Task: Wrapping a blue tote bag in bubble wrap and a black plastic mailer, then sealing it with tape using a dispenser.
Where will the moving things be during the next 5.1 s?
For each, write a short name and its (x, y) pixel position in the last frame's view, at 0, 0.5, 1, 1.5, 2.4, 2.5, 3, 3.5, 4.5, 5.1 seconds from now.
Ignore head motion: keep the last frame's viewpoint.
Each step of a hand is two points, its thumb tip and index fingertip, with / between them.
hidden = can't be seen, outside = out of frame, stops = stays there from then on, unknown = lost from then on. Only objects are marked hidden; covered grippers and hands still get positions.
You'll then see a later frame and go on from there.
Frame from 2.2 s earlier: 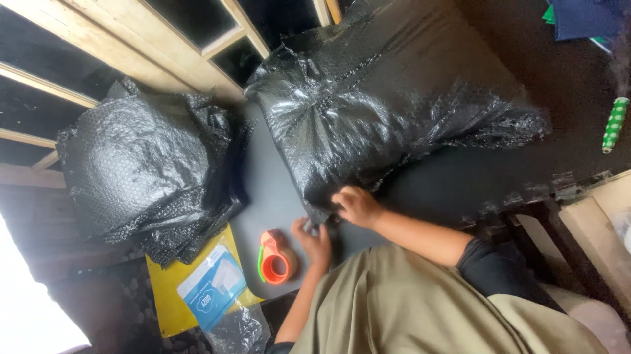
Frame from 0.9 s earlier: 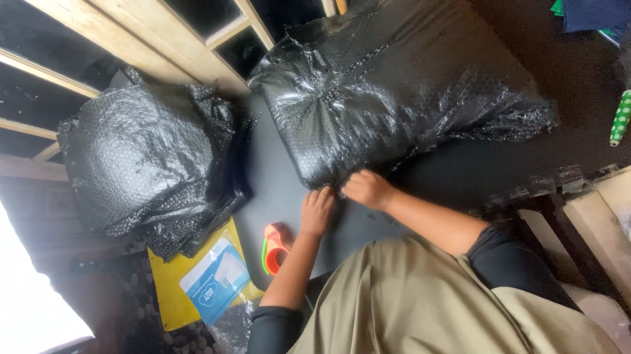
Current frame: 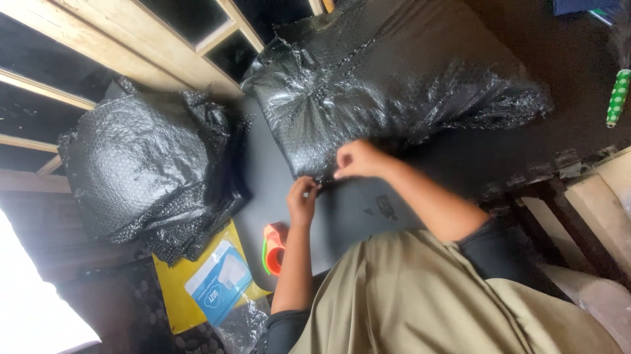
black bubble-wrap parcel: (380, 79) (378, 85) (374, 95) (380, 82) (370, 83) (369, 83) (375, 82) (371, 91) (386, 82) (386, 80)
clear tape strip: hidden hidden hidden (396, 198) (324, 190) (326, 195) (322, 184) hidden hidden hidden
left hand: (319, 185)/(314, 186) (318, 189)/(312, 189) (315, 189)/(309, 190) (318, 187)/(312, 188) (319, 188)/(314, 190) (320, 188)/(314, 190) (321, 188)/(315, 190) (331, 200)/(326, 195) (401, 195)/(404, 187) (474, 124)/(486, 112)
right hand: (337, 178)/(343, 170) (564, 140)/(576, 137) (561, 168)/(557, 174) (397, 193)/(401, 192) (329, 195)/(335, 197) (331, 203)/(332, 204) (336, 184)/(329, 182) (370, 176)/(361, 170) (570, 133)/(582, 131) (511, 114)/(514, 103)

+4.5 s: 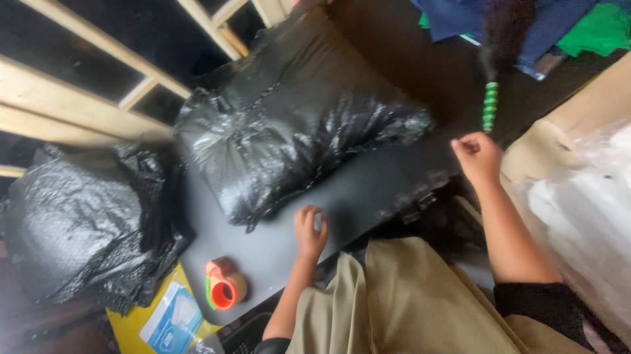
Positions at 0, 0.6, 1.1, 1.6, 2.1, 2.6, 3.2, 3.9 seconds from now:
clear tape strip: hidden hidden hidden hidden hidden (441, 184) (446, 185) (383, 129)
left hand: (322, 217)/(321, 210) (382, 143)/(388, 132) (389, 135)/(389, 132) (378, 128)/(380, 128) (380, 125)/(379, 129) (382, 129)/(378, 126) (382, 128)/(377, 125) (373, 133)/(370, 128)
right hand: (452, 144)/(461, 141) (406, 132)/(405, 123) (398, 150)/(385, 125) (395, 117)/(395, 118) (475, 129)/(480, 126) (445, 188)/(451, 186) (449, 191)/(453, 189) (384, 131)/(387, 127)

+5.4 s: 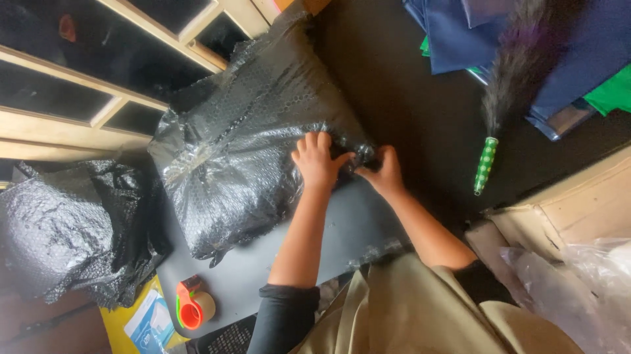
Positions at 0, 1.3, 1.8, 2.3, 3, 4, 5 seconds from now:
black bubble-wrap parcel: (258, 144) (252, 157) (241, 218) (243, 223) (286, 153) (267, 174) (279, 187)
blue tote bag: hidden hidden (271, 126) (307, 150) (364, 226) (305, 257) (324, 280)
left hand: (348, 161)/(326, 146) (292, 228)/(297, 221) (247, 278)/(234, 285) (265, 310)/(243, 292) (257, 251)/(245, 249) (218, 273)/(214, 260) (304, 258)/(301, 251)
right hand: (353, 170)/(375, 155) (362, 158)/(370, 152) (318, 203)/(319, 193) (335, 241)/(365, 223) (255, 256)/(262, 248) (381, 189)/(401, 160) (347, 285)/(332, 269)

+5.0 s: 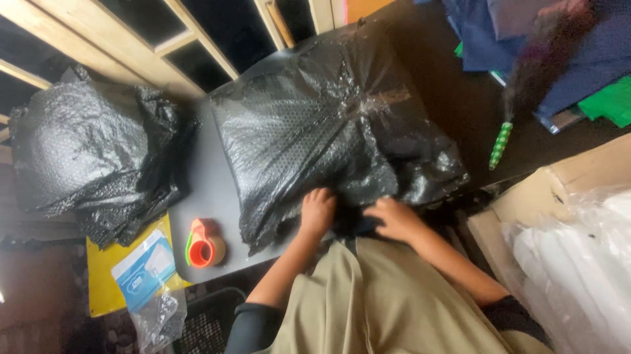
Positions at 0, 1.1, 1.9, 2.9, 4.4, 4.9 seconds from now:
blue tote bag: (355, 224) (372, 150) (372, 160) (372, 160) hidden hidden
left hand: (335, 207)/(334, 200) (327, 201)/(329, 192) (342, 208)/(336, 202) (342, 187)/(339, 190) (349, 212)/(350, 206) (348, 205)/(340, 194)
right hand: (378, 229)/(366, 213) (369, 164)/(381, 132) (413, 213)/(393, 205) (430, 189)/(431, 194) (375, 226)/(362, 189) (360, 184)/(358, 184)

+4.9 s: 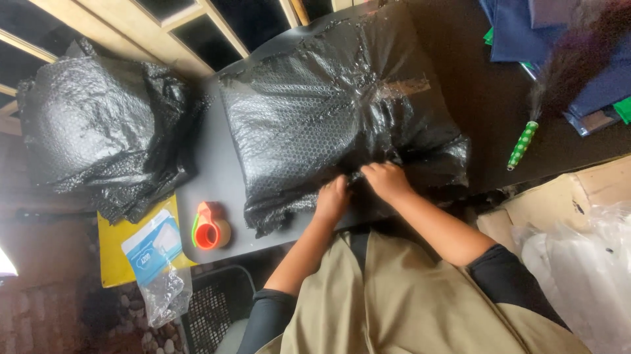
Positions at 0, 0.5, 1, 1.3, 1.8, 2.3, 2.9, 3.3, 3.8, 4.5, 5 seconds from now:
black bubble-wrap parcel: (337, 116) (335, 118) (331, 114) (331, 109) (337, 108) (338, 105) (336, 107) (332, 110) (334, 112) (337, 99) (336, 103)
clear tape strip: hidden hidden hidden hidden (423, 202) (425, 203) (352, 180) (345, 154) (343, 156) hidden hidden
left hand: (351, 193)/(344, 182) (340, 183)/(341, 183) (347, 159)/(346, 156) (347, 155)/(343, 151) (343, 150)/(342, 156) (343, 151)/(345, 152) (342, 154)/(343, 152) (341, 153)/(341, 152) (342, 148)/(338, 149) (264, 175)/(261, 166) (253, 216)/(238, 211)
right hand: (365, 173)/(363, 173) (359, 167)/(357, 165) (358, 152)/(357, 151) (360, 145)/(362, 136) (463, 185)/(469, 189) (425, 210)/(432, 210) (358, 191)/(363, 186) (347, 160)/(353, 155) (340, 161)/(345, 160) (343, 144)/(348, 138) (340, 148)/(339, 140)

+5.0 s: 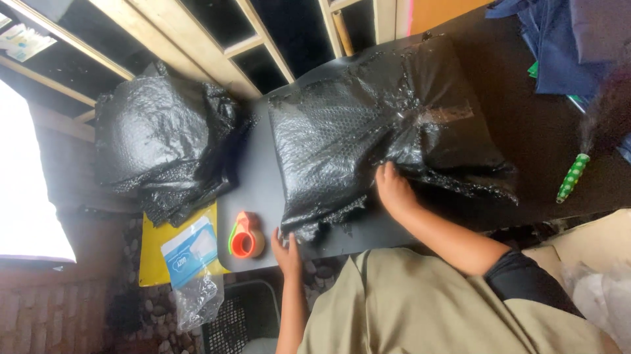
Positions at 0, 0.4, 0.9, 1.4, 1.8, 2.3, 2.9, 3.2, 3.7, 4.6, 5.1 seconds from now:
clear tape strip: hidden hidden hidden hidden hidden (434, 233) (442, 236) (441, 233) (370, 240) (311, 213) (311, 214)
left hand: (291, 234)/(276, 228) (290, 228)/(282, 228) (323, 241)/(311, 216) (314, 222)/(315, 214) (307, 217)/(295, 210) (306, 211)/(294, 202) stops
right hand: (381, 175)/(381, 168) (358, 234)/(343, 219) (326, 220)/(330, 222) (316, 212)/(320, 215) (322, 208)/(324, 197) (435, 204)/(437, 205) (447, 247)/(452, 244) (446, 241)/(451, 242) (368, 251)/(368, 251) (314, 216)/(317, 216) (312, 216)/(321, 213)

